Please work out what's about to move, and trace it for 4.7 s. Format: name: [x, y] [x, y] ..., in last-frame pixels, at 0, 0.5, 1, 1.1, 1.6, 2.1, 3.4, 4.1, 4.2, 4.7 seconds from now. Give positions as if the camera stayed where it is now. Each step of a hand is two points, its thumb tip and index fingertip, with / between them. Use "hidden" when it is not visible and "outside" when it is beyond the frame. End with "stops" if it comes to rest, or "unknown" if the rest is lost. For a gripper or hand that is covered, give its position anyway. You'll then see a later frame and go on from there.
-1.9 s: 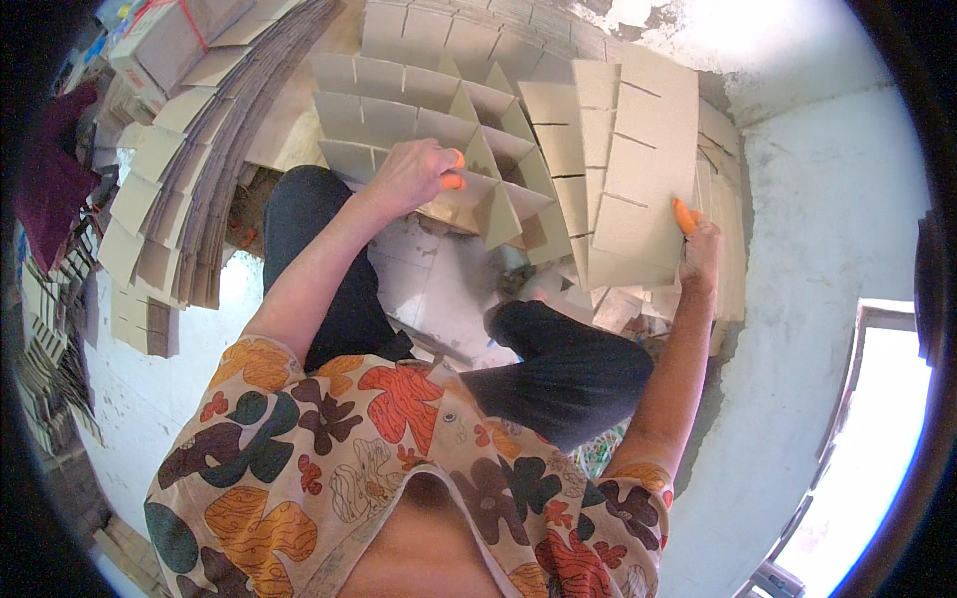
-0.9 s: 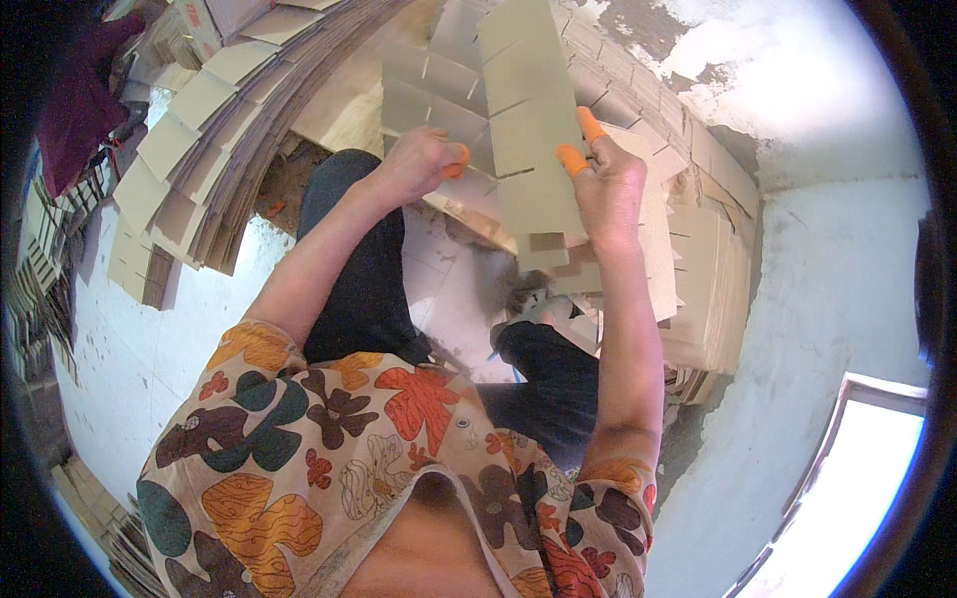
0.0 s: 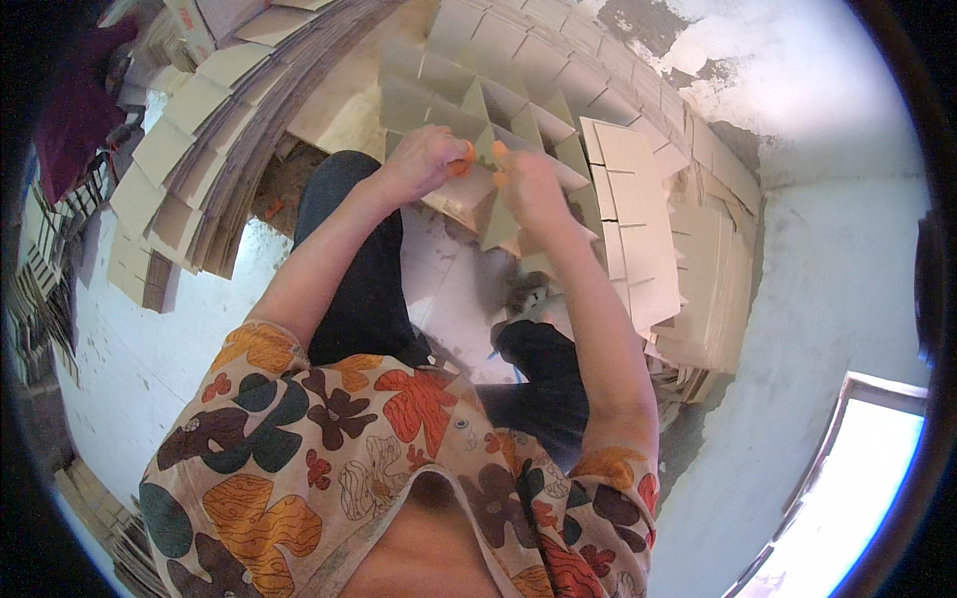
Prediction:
interlocked cardboard divider grid: [481, 147] [493, 159] [493, 160] [488, 160] [446, 138] [430, 126] [482, 134] [509, 163] [511, 162] [519, 136]
short slotted cardboard strip: [636, 221] [636, 221] [704, 248] [729, 232] [503, 113] [446, 96] [424, 112] [463, 137] [466, 137] hidden
short slotted cardboard strip: hidden hidden [632, 223] [632, 223] [632, 223] [632, 223] [632, 223] [632, 223] [632, 223] [653, 240]
left hand: [460, 169]/[461, 160] [458, 167]/[462, 160] [454, 165]/[459, 155] [456, 166]/[461, 154] [411, 154]/[412, 131] [416, 150]/[414, 139] [421, 147]/[422, 136] [448, 167]/[494, 105] [452, 162]/[499, 101] [485, 119]/[544, 77]
right hand: [505, 174]/[507, 169] [654, 234]/[681, 220] [708, 261]/[715, 255] [725, 251]/[734, 242] [548, 113]/[568, 76] [490, 96]/[498, 66] [455, 148]/[458, 141] [638, 221]/[669, 209] [638, 228]/[667, 215] [646, 256]/[665, 239]

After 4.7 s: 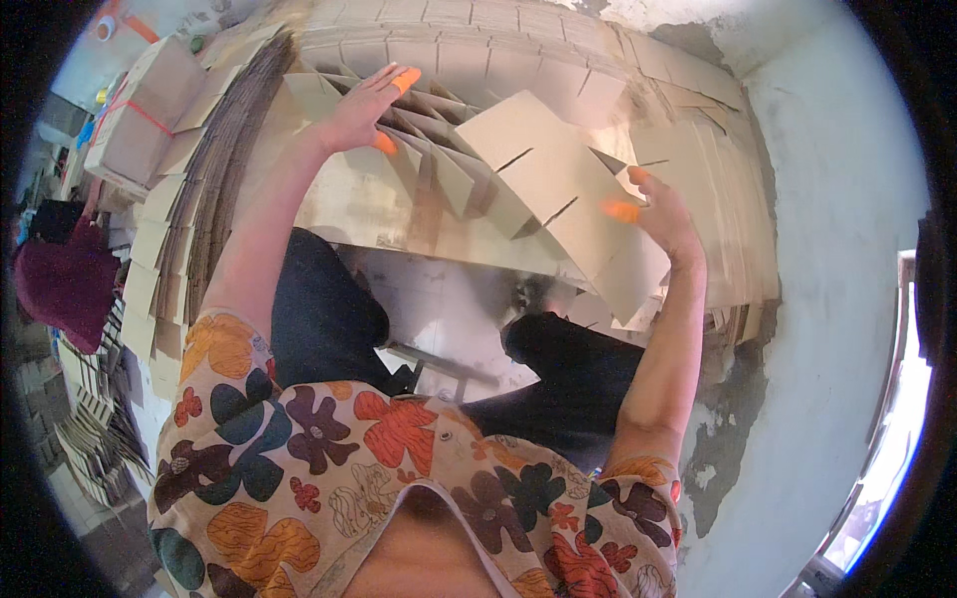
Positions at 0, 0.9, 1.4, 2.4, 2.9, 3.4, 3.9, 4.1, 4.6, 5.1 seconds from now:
interlocked cardboard divider grid: [426, 142] [433, 163] [146, 232] [194, 176] hidden hidden hidden hidden hidden hidden
short slotted cardboard strip: [565, 194] [777, 229] [668, 197] [477, 95] [644, 39] [645, 40] [650, 47] [642, 47] [633, 59] [621, 74]
long slotted cardboard strip: hidden hidden hidden hidden [453, 73] [456, 78] [456, 79] [452, 77] [455, 92] [475, 132]
left hand: [386, 142]/[417, 75] [368, 170]/[371, 152] [143, 222]/[138, 201] [462, 121]/[464, 110] [547, 81]/[542, 49] [549, 79]/[549, 66] [547, 79]/[552, 74] [536, 93]/[539, 91] [548, 114]/[551, 118] [583, 158]/[576, 147]
right hand: [610, 208]/[630, 179] [778, 239]/[766, 248] [703, 191]/[708, 211] [535, 198]/[564, 148] [653, 141]/[689, 114] [653, 147]/[692, 117] [651, 148]/[690, 117] [643, 146]/[680, 113] [631, 151]/[662, 117] [626, 165]/[642, 137]

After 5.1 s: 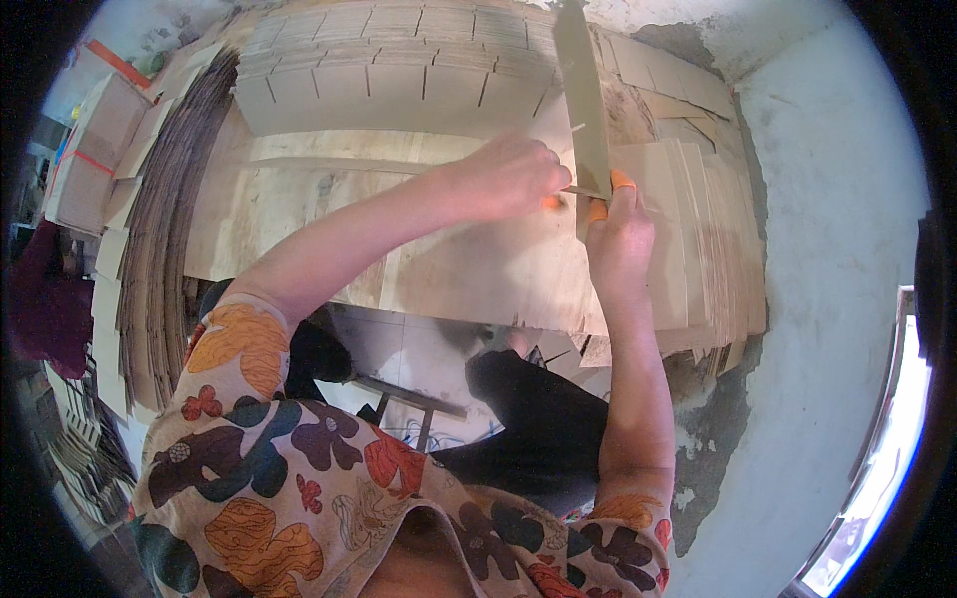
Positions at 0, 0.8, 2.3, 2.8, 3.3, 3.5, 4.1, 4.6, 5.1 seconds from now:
short slotted cardboard strip: [586, 112] [600, 100] [590, 122] [589, 120] [594, 127] [597, 137] [610, 217] [587, 286] [587, 286]
long slotted cardboard strip: [419, 169] [452, 215] [464, 233] [457, 235] [460, 238] [461, 244] [446, 287] [427, 280] [427, 280]
long slotted cardboard strip: [401, 97] [394, 104] [463, 166] [455, 173] [459, 176] [459, 183] [440, 220] [391, 237] [391, 237]
long slotted cardboard strip: hidden hidden [399, 83] [391, 92] [394, 96] [398, 101] [418, 146] [407, 185] [407, 185]
left hand: [545, 196]/[538, 182] [507, 92]/[513, 83] [505, 91]/[511, 60] [498, 82]/[500, 71] [507, 69]/[511, 63] [519, 74]/[522, 71] [555, 128]/[548, 122] [488, 154]/[480, 121] [381, 265]/[375, 223]
right hand: [598, 201]/[619, 168] [596, 205]/[634, 152] [593, 230]/[621, 171] [599, 236]/[621, 173] [595, 237]/[622, 180] [597, 242]/[622, 184] [625, 293]/[629, 257] [658, 283]/[677, 255] [685, 282]/[721, 276]

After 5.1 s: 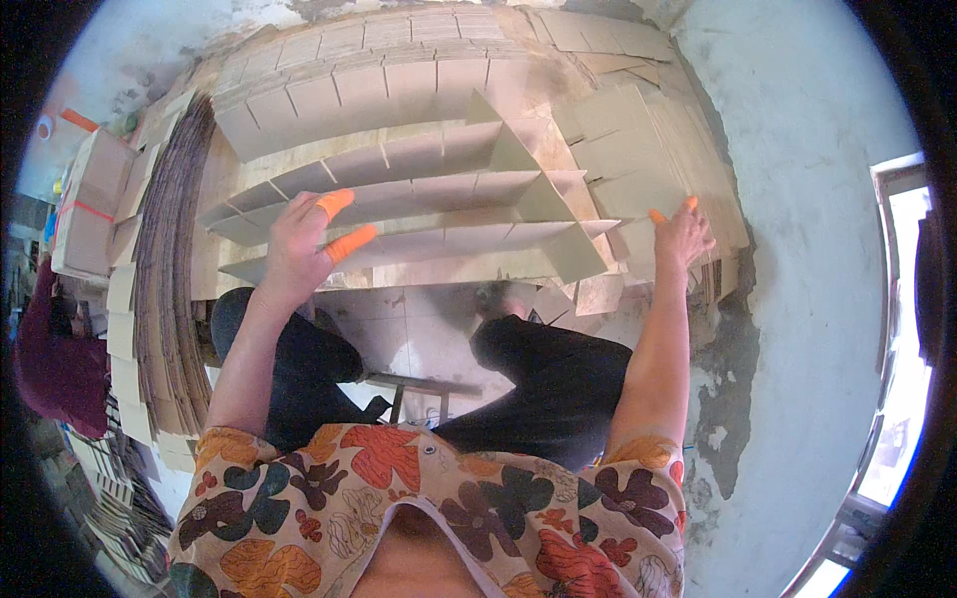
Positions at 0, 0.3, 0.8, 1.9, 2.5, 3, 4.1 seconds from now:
long slotted cardboard strip: [411, 244] [411, 244] [377, 249] [398, 242] stops
long slotted cardboard strip: [389, 158] [389, 158] [389, 158] [359, 151] [356, 152] [379, 157] [379, 157]
short slotted cardboard strip: [631, 167] [720, 118] [494, 170] [476, 170] [472, 171] [481, 197] [481, 197]
short slotted cardboard strip: hidden hidden hidden [598, 180] [598, 180] [598, 180] [643, 161]
left hand: [363, 235]/[351, 198] [390, 248]/[374, 211] [438, 244]/[436, 226] [409, 133]/[404, 128] [399, 131]/[396, 128] [408, 135]/[399, 114] [370, 215]/[361, 195]
right hand: [657, 214]/[691, 201] [722, 191]/[742, 185] [571, 199]/[577, 135] [528, 221]/[524, 181] [523, 225]/[517, 199] [615, 185]/[633, 159] [673, 189]/[694, 175]

